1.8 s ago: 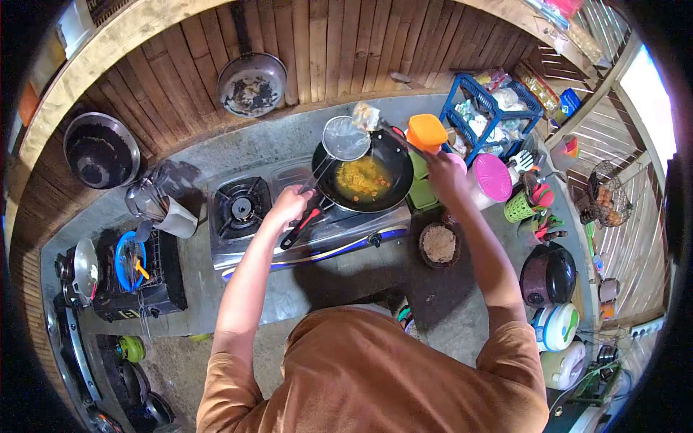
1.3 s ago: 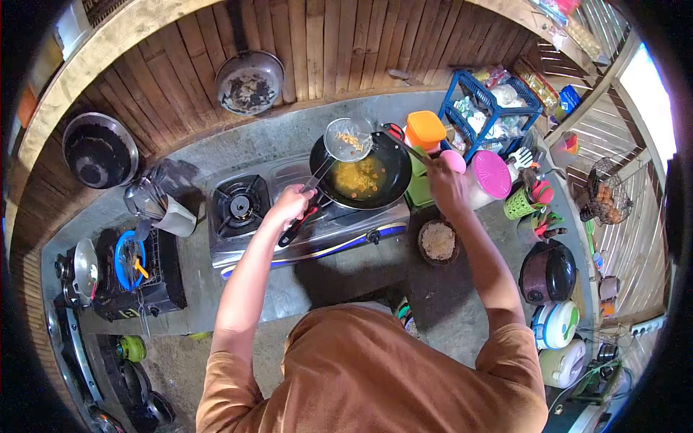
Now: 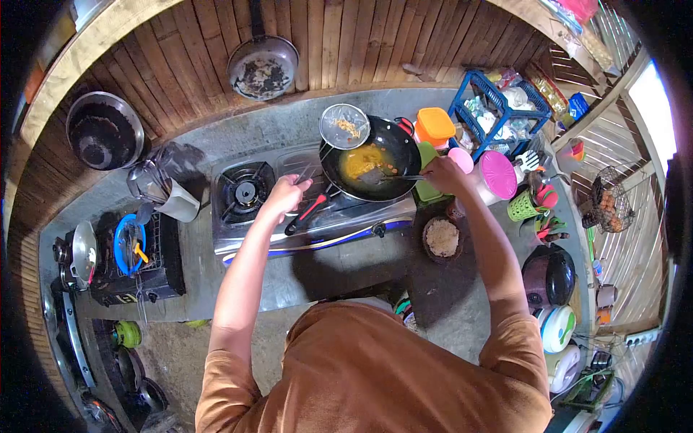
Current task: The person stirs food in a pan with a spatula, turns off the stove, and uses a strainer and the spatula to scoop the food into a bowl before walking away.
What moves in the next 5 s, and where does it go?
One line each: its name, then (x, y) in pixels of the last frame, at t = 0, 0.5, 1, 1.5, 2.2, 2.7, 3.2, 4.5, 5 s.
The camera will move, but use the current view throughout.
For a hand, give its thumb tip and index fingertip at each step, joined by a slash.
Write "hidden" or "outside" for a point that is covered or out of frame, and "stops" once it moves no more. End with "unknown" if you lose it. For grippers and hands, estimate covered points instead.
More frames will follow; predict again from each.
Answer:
wire mesh strainer: (343, 128) (343, 129) (342, 130) (361, 137) (355, 135) (350, 134) (352, 125) (340, 135) (360, 138)
long-handled metal spatula: (388, 178) (380, 163) (400, 140) (403, 130) (403, 136) (419, 152) (401, 187) (399, 160) (403, 137)
left hand: (312, 181)/(307, 184) (309, 181)/(311, 183) (309, 180)/(311, 182) (325, 181)/(329, 185) (320, 183)/(324, 185) (316, 181)/(317, 184) (314, 174)/(318, 178) (305, 183)/(310, 187) (323, 182)/(328, 186)
right hand: (428, 177)/(427, 177) (409, 175)/(407, 171) (438, 166)/(435, 161) (447, 174)/(438, 159) (450, 176)/(446, 160) (458, 172)/(460, 164) (441, 174)/(441, 170) (424, 187)/(424, 186) (433, 195)/(432, 173)

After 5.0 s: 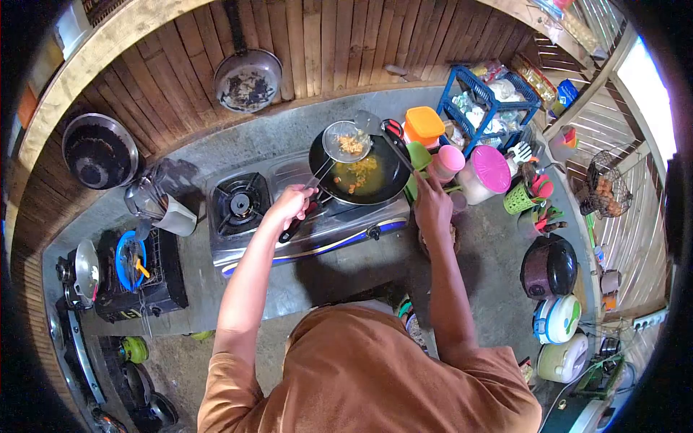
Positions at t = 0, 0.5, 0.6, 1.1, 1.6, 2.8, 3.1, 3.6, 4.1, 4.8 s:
wire mesh strainer: (345, 143) (338, 139) (336, 136) (335, 133) (329, 132) (344, 143) (339, 139) (339, 130) (331, 130) (333, 141)
long-handled metal spatula: (388, 139) (404, 151) (405, 167) (388, 188) (376, 170) (391, 135) (407, 161) (395, 179) (376, 166) (389, 129)
left hand: (312, 189)/(317, 193) (303, 186)/(309, 190) (301, 184)/(307, 188) (301, 181)/(307, 184) (296, 181)/(302, 184) (309, 186)/(314, 190) (304, 184)/(309, 188) (302, 177)/(308, 182) (295, 178)/(301, 183) (298, 185)/(304, 189)
right hand: (422, 194)/(419, 172) (442, 173)/(439, 170) (444, 170)/(442, 172) (419, 180)/(421, 180) (398, 180)/(400, 180) (434, 173)/(429, 161) (444, 169)/(445, 168) (429, 172)/(432, 172) (402, 178)/(402, 179) (430, 163)/(426, 157)

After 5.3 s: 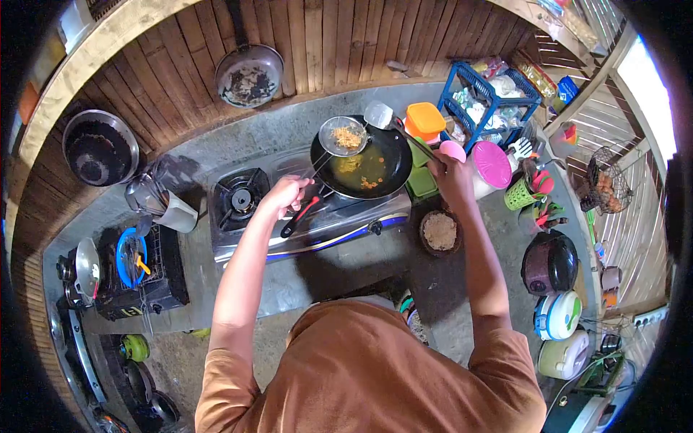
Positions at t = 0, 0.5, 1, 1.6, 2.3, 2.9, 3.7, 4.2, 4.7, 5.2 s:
wire mesh strainer: (342, 137) (336, 133) (337, 133) (331, 133) (344, 138) (338, 131) (337, 130) (331, 128) (334, 135) (346, 136)
long-handled metal spatula: (397, 129) (406, 166) (408, 156) (376, 179) (400, 120) (409, 163) (385, 170) (368, 161) (395, 133) (395, 129)
right hand: (441, 164)/(437, 157) (441, 155)/(441, 154) (436, 139)/(439, 135) (424, 178)/(418, 175) (456, 145)/(446, 133) (452, 162)/(449, 155) (414, 179)/(414, 179) (394, 175)/(393, 171) (431, 158)/(427, 153) (441, 166)/(433, 150)

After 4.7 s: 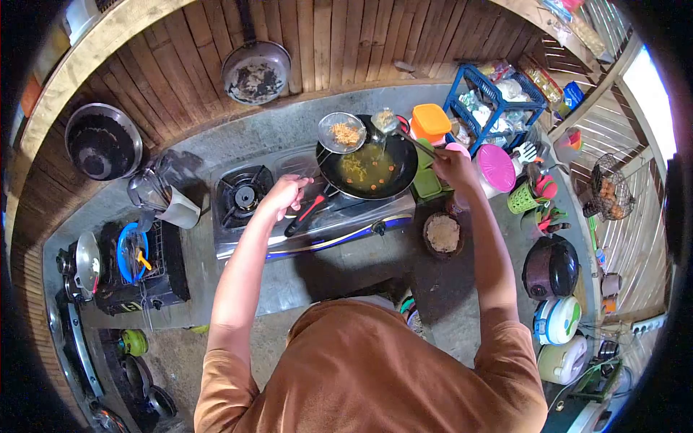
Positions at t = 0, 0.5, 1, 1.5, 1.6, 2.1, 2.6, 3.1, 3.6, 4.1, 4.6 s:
wire mesh strainer: (341, 134) (353, 135) (347, 131) (342, 129) (342, 129) (338, 129) (342, 139) (355, 140) (344, 129) (340, 129) (335, 132)
long-handled metal spatula: (402, 134) (403, 130) (405, 176) (385, 178) (382, 175) (372, 164) (406, 132) (400, 130) (411, 175) (391, 177) (379, 166)
right hand: (437, 160)/(434, 155) (448, 168)/(441, 153) (443, 171)/(440, 166) (421, 177)/(423, 177) (414, 176)/(414, 175) (401, 175)/(399, 173) (442, 156)/(440, 150) (445, 167)/(436, 150) (447, 170)/(446, 168) (417, 177)/(421, 178) (398, 185)/(399, 185)

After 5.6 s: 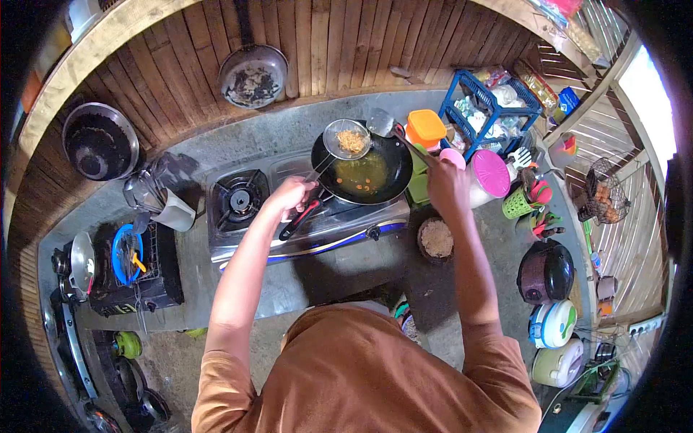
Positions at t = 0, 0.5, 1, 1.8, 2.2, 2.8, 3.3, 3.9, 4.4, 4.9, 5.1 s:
wire mesh strainer: (346, 141) (340, 131) (339, 133) (332, 132) (345, 136) (337, 133) (340, 128) (338, 128) (335, 129) (348, 136) (346, 135)
long-handled metal spatula: (398, 136) (409, 168) (396, 173) (385, 179) (389, 117) (412, 159) (398, 176) (377, 168) (384, 163) (387, 131) (393, 128)
left hand: (315, 183)/(317, 187) (307, 176)/(311, 179) (305, 179)/(310, 182) (302, 178)/(306, 181) (310, 179)/(314, 183) (305, 176)/(310, 180) (305, 173)/(311, 176) (305, 174)/(310, 177) (304, 174)/(308, 177) (314, 176)/(319, 180) (313, 177)/(318, 180)
right hand: (436, 171)/(433, 163) (440, 158)/(443, 158) (439, 178)/(439, 175) (447, 181)/(441, 178) (445, 163)/(437, 149) (447, 168)/(449, 164) (433, 173)/(435, 174) (411, 179)/(412, 176) (425, 178)/(422, 175) (436, 159)/(429, 151) (438, 160)/(432, 151)

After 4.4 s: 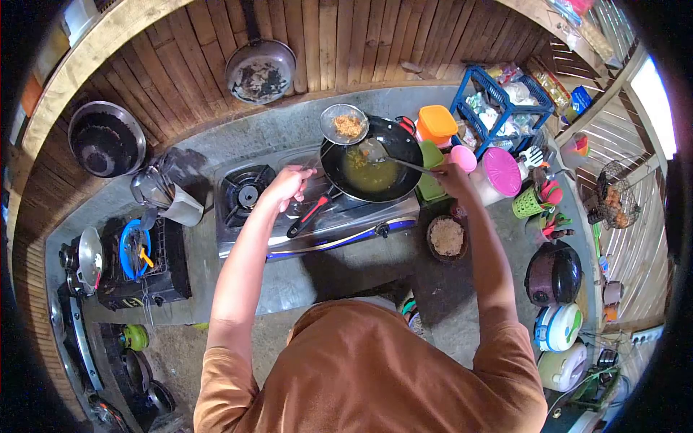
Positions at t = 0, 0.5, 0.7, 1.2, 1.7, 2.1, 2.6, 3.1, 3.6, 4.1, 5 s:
wire mesh strainer: (343, 126) (357, 132) (355, 132) (349, 126) (347, 125) (339, 127) (341, 134) (355, 136) (352, 125) (346, 127) (341, 132)
long-handled metal spatula: (394, 160) (397, 128) (403, 126) (403, 182) (382, 177) (374, 162) (405, 135) (407, 132) (400, 184) (380, 172) (405, 142)
right hand: (435, 176)/(432, 173) (446, 158)/(439, 149) (449, 159)/(442, 150) (444, 179)/(444, 178) (409, 184)/(412, 186) (397, 174)/(399, 176) (434, 161)/(432, 156) (447, 167)/(441, 157) (437, 185)/(438, 184) (404, 176)/(406, 177) (439, 162)/(436, 158)

